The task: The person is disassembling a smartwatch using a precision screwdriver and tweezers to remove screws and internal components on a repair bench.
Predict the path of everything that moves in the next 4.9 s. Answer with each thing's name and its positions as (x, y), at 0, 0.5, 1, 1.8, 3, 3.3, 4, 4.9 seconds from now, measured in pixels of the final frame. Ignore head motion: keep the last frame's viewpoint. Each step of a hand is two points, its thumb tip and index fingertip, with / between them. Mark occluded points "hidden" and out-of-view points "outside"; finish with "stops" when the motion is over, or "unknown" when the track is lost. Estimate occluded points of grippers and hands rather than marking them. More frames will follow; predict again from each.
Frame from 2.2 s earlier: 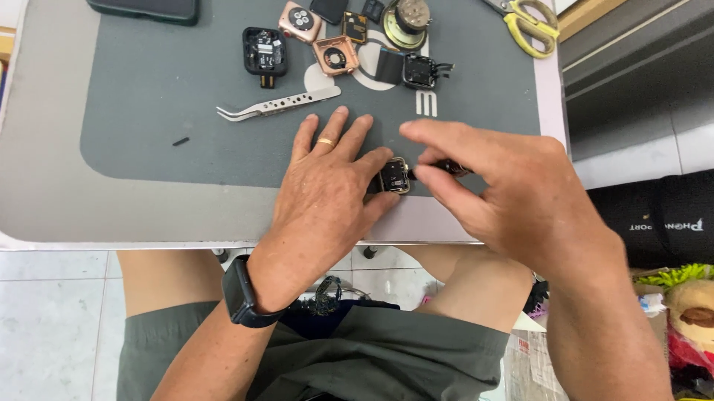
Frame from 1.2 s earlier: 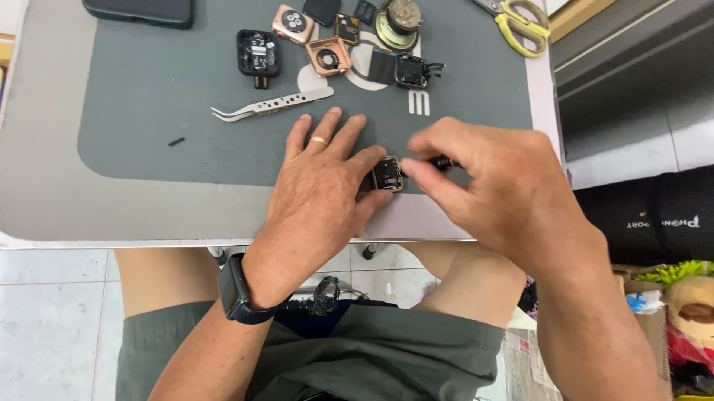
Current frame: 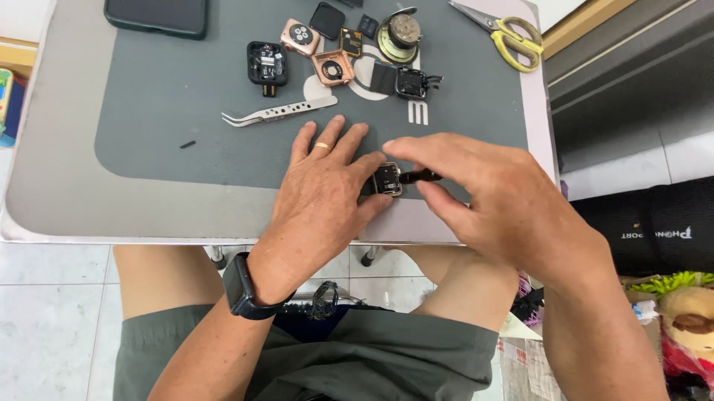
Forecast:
black precision screwdriver: (424, 175) (440, 169) (432, 178) (438, 175) (428, 166) (440, 165) (424, 170) (425, 168)
right hand: (422, 183)/(393, 148) (419, 170)/(407, 136) (428, 184)/(407, 148) (427, 179)/(417, 163) (418, 174)/(390, 136) (414, 168)/(417, 153) (423, 175)/(393, 137) (417, 172)/(392, 123)

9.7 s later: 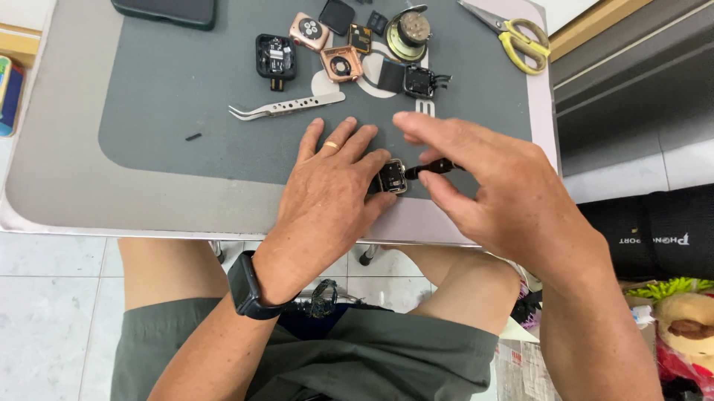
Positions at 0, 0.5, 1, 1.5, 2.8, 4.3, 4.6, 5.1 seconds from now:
black precision screwdriver: (435, 167) (447, 163) (438, 167) (438, 163) (448, 154) (442, 172) (453, 170) (446, 170)
right hand: (432, 170)/(404, 122) (430, 156)/(412, 130) (419, 169)/(402, 137) (431, 169)/(401, 120) (441, 158)/(424, 103) (436, 170)/(411, 133) (431, 171)/(433, 163) (425, 169)/(409, 135)

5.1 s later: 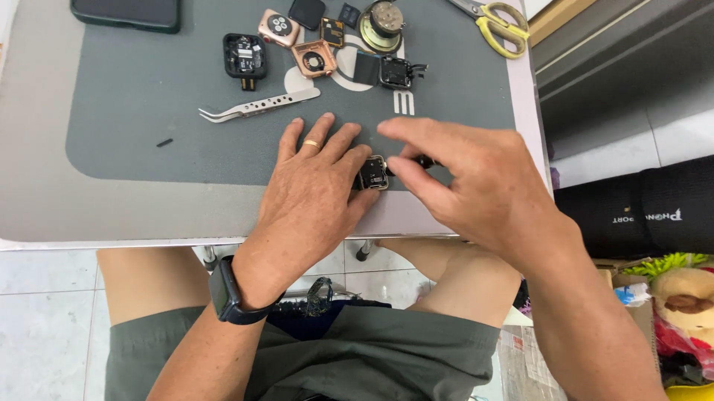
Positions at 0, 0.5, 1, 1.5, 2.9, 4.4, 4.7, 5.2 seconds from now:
black precision screwdriver: (421, 162) (417, 161) (417, 162) (483, 116) (449, 22) (425, 141) (417, 145) (424, 149)
open smartwatch body with exposed internals: (374, 173) (371, 173) (374, 172) (375, 167) (376, 155) stops
left hand: (373, 190)/(365, 155) (371, 189)/(364, 153) (370, 189)/(365, 154) (373, 188)/(364, 151) (376, 176)/(362, 138) (369, 154)/(354, 128) (360, 150)/(353, 135) (354, 148)/(357, 145)
right hand: (400, 162)/(381, 129) (398, 159)/(376, 122) (404, 164)/(381, 123) (467, 127)/(472, 94) (461, 5)/outside (438, 128)/(450, 97) (428, 133)/(438, 102) (437, 137)/(454, 104)

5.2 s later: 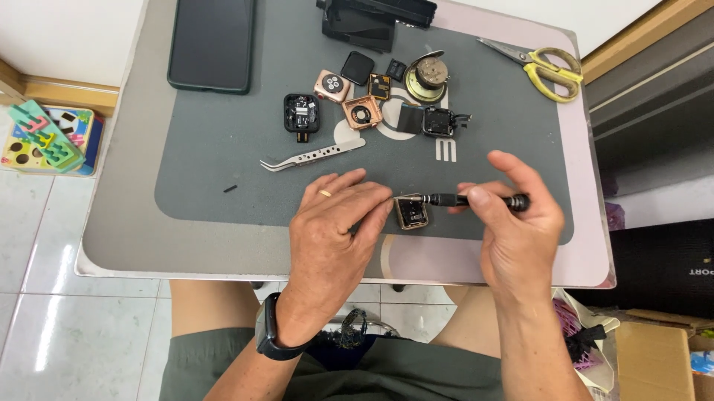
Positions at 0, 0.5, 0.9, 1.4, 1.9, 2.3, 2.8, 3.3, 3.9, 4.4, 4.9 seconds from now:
black precision screwdriver: (460, 200) (468, 209) (474, 211) (472, 210) (473, 212) (478, 196) (495, 203) (490, 224) (479, 222) (475, 221) (464, 209)
left hand: (387, 201)/(390, 198) (388, 205)/(393, 199) (390, 205)/(395, 198) (389, 205)/(393, 200) (387, 204)/(394, 202) (391, 215)/(390, 180) (411, 229)/(400, 192) (413, 232)/(405, 196) (411, 232)/(405, 198) (411, 232)/(404, 199) (409, 229)/(409, 194)
right hand: (473, 190)/(492, 157) (472, 199)/(504, 164) (471, 200)/(508, 161) (470, 203)/(507, 160) (460, 208)/(496, 160) (485, 192)/(515, 143) (499, 202)/(535, 149) (477, 222)/(494, 193) (468, 220)/(477, 194) (466, 216)/(464, 189) (427, 199)/(399, 176)

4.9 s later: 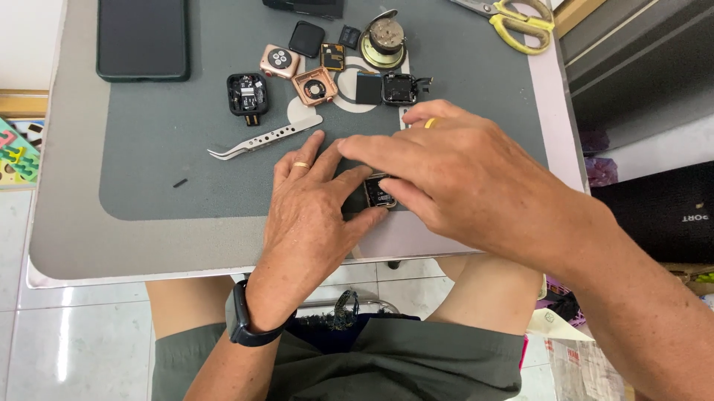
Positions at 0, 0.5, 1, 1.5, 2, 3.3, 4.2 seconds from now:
black precision screwdriver: (425, 178) (412, 167) (413, 167) (406, 173) (403, 175) stops
right hand: (386, 172)/(350, 150) (383, 177)/(365, 140) (388, 180)/(363, 137) (393, 177)/(360, 136) (406, 176)/(388, 170) (405, 173)/(360, 141) (404, 171)/(358, 147)

